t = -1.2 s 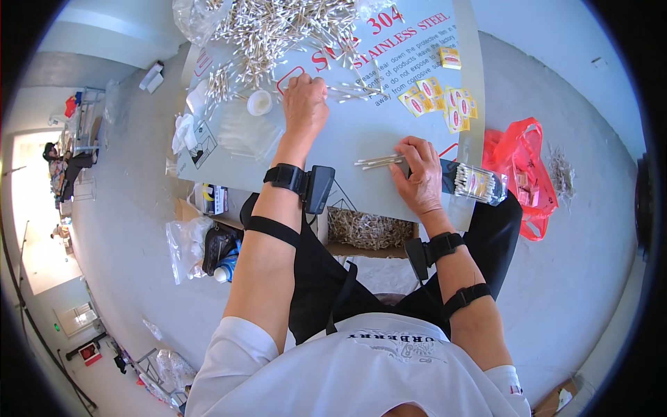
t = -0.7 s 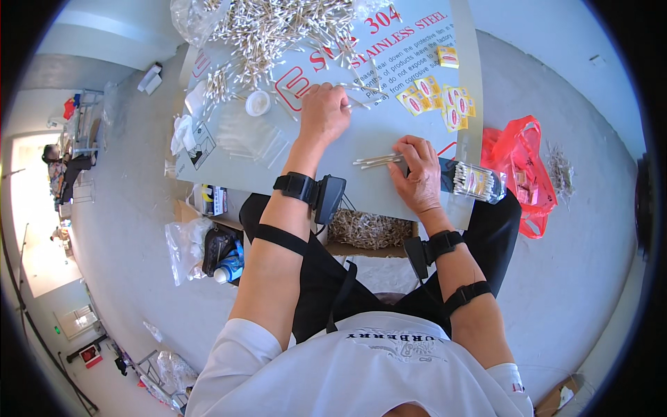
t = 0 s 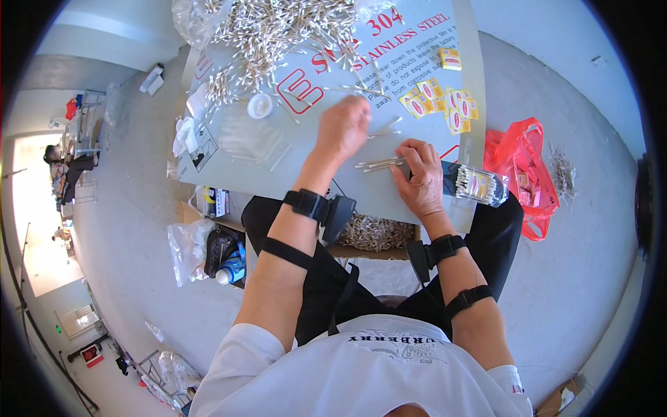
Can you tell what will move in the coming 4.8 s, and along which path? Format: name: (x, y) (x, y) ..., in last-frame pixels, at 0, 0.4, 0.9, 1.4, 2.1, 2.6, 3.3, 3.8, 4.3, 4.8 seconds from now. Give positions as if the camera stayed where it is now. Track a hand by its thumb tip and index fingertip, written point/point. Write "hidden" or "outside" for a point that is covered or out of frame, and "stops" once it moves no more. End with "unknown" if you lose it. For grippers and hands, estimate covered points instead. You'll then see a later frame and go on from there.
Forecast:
bunch of cotton swabs: (379, 164) (379, 164) (379, 164) (379, 164) (379, 164) (408, 179) (428, 184) (433, 187) (438, 188) (444, 190)
left hand: (368, 121)/(366, 114) (354, 98)/(353, 89) (378, 125)/(369, 120) (353, 93)/(344, 94) (333, 90)/(333, 90) (392, 166)/(391, 153) (402, 179)/(400, 140) (399, 155)/(386, 124) (416, 200)/(408, 154) (413, 203)/(412, 159)
right hand: (398, 169)/(402, 153) (398, 170)/(402, 153) (398, 170)/(403, 153) (396, 170)/(400, 154) (398, 168)/(401, 156) (408, 173)/(410, 165) (440, 163)/(436, 147) (431, 156)/(429, 140) (444, 161)/(437, 144) (447, 168)/(442, 150)

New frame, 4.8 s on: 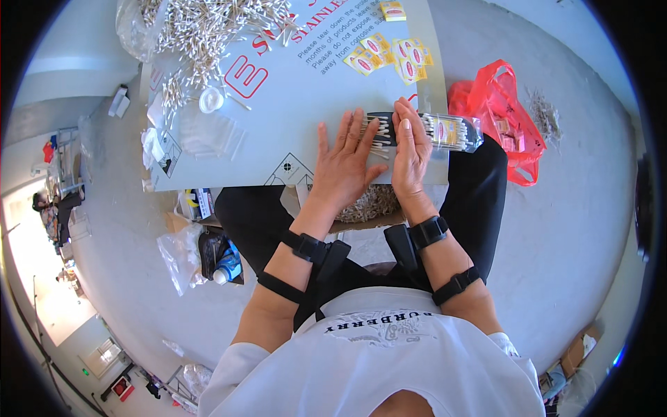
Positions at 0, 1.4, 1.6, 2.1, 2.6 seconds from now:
bunch of cotton swabs: (379, 132) (361, 132) (364, 134) stops
left hand: (381, 163)/(370, 119) (343, 118)/(347, 112) (345, 122)/(349, 115) (345, 126)/(346, 120) (308, 147)/(304, 144)
right hand: (407, 120)/(399, 103) (374, 132)/(376, 120) (382, 133)/(383, 116) (372, 139)/(375, 121) (379, 131)/(384, 117)

